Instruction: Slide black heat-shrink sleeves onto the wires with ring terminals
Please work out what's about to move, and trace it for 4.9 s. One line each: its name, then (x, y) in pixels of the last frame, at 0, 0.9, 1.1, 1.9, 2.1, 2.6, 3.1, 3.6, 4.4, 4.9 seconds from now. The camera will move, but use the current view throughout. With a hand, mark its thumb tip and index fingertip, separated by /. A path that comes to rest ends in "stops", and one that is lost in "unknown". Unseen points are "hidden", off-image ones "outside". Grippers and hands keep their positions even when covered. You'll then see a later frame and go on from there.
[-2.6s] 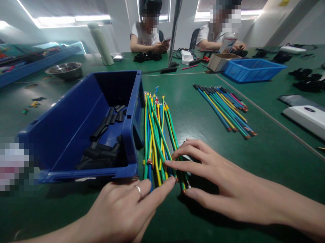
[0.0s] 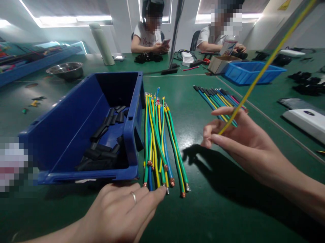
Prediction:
yellow-green wire with ring terminal: (264, 70) (205, 133) (204, 134) (225, 164) (226, 167) (228, 167) (232, 167) (235, 175) (230, 179) (229, 179)
left hand: (156, 201)/(165, 189) (154, 198)/(160, 196) (154, 201)/(160, 194) (154, 199)/(161, 194) (154, 199)/(161, 194) (157, 201)/(158, 198) (158, 200)/(159, 198) (158, 199)/(159, 198) (158, 197)/(164, 187) (157, 201)/(165, 187)
right hand: (216, 133)/(214, 117) (210, 140)/(207, 140) (208, 140)/(201, 140) (196, 163)/(198, 167) (193, 170)/(207, 176) (196, 167)/(199, 173) (193, 173)/(203, 181) (190, 182)/(192, 185) (190, 192)/(201, 200) (193, 192)/(203, 201)

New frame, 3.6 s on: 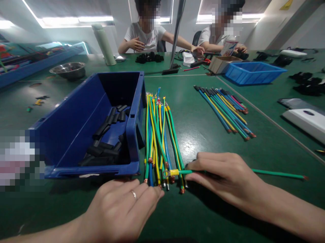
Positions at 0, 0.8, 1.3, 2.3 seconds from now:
yellow-green wire with ring terminal: (233, 171) (228, 175) (227, 174) (222, 182)
left hand: (158, 194)/(159, 193) (158, 192)/(164, 183) (157, 195)/(165, 182) (152, 204)/(158, 218)
right hand: (189, 178)/(191, 181) (189, 187)/(200, 196) (191, 187)/(201, 196) (189, 203)/(202, 210)

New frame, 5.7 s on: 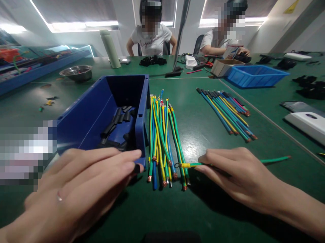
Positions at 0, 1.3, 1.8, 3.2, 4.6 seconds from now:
yellow-green wire with ring terminal: (234, 163) (224, 173) (223, 173) (219, 176) (218, 182)
black heat-shrink sleeve: hidden hidden hidden (157, 183) (163, 190)
right hand: (199, 168)/(212, 178) (197, 181)/(198, 187) (197, 182)/(195, 186) (194, 182)/(188, 178) (187, 192)/(181, 184)

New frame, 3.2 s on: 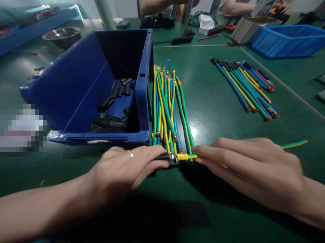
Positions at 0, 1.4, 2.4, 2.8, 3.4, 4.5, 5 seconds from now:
yellow-green wire with ring terminal: (238, 153) (238, 158) (231, 153) (229, 151) (232, 152) (239, 158) (237, 154)
black heat-shrink sleeve: (161, 157) (169, 164) (175, 159) (176, 158) (181, 158) (181, 156) (178, 153)
left hand: (161, 162)/(163, 152) (171, 175)/(171, 159) (167, 171)/(165, 146) (159, 167)/(167, 158) (156, 166)/(163, 162) (156, 162)/(164, 156) (156, 159)/(163, 156)
right hand: (205, 158)/(197, 154) (196, 167)/(188, 159) (205, 158)/(201, 156) (203, 156)/(200, 155) (209, 157)/(202, 155) (209, 158)/(193, 148) (205, 155)/(195, 148)

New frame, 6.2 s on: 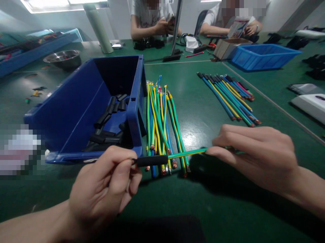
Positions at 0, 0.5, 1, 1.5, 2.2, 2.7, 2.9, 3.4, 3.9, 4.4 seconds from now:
yellow-green wire with ring terminal: (203, 151) (202, 149) (213, 135) (214, 110) (213, 130) (202, 137) (201, 131) (200, 121) (201, 118) (201, 115)
black heat-shrink sleeve: (152, 161) (147, 158) (153, 135) (179, 88) (189, 94) (181, 97) (178, 95) (177, 88) (177, 83) (177, 80)
left hand: (128, 160)/(138, 169) (118, 159)/(132, 164) (160, 192)/(158, 174) (151, 178)/(164, 166) (152, 178)/(164, 165) (154, 180)/(165, 165) (154, 179)/(166, 164) (155, 179)/(166, 165) (155, 181)/(168, 164) (154, 182)/(169, 165)
right hand: (206, 149)/(218, 154) (219, 149)/(205, 142) (256, 138)/(221, 138) (222, 115)/(214, 113) (203, 126)/(196, 120) (205, 143)/(199, 140) (206, 135)/(201, 137) (209, 130)/(195, 121) (213, 128)/(198, 119) (212, 123)/(198, 117)

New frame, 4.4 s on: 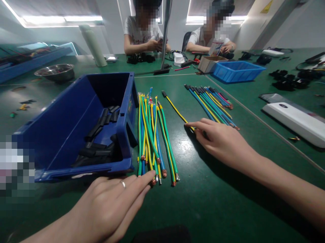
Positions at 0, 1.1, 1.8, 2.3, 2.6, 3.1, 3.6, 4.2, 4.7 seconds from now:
yellow-green wire with ring terminal: (188, 124) (202, 114) (199, 113) (202, 112) (201, 111) (200, 109) (197, 106) stops
black heat-shrink sleeve: (165, 94) (185, 89) (181, 88) stops
right hand: (197, 132)/(186, 126) (210, 123)/(202, 117) (211, 130)/(205, 122) (215, 125)/(212, 124) (211, 125)/(208, 120) (210, 122)/(206, 117) (203, 124)/(200, 117) (176, 187)/(163, 144) (176, 183)/(164, 147)

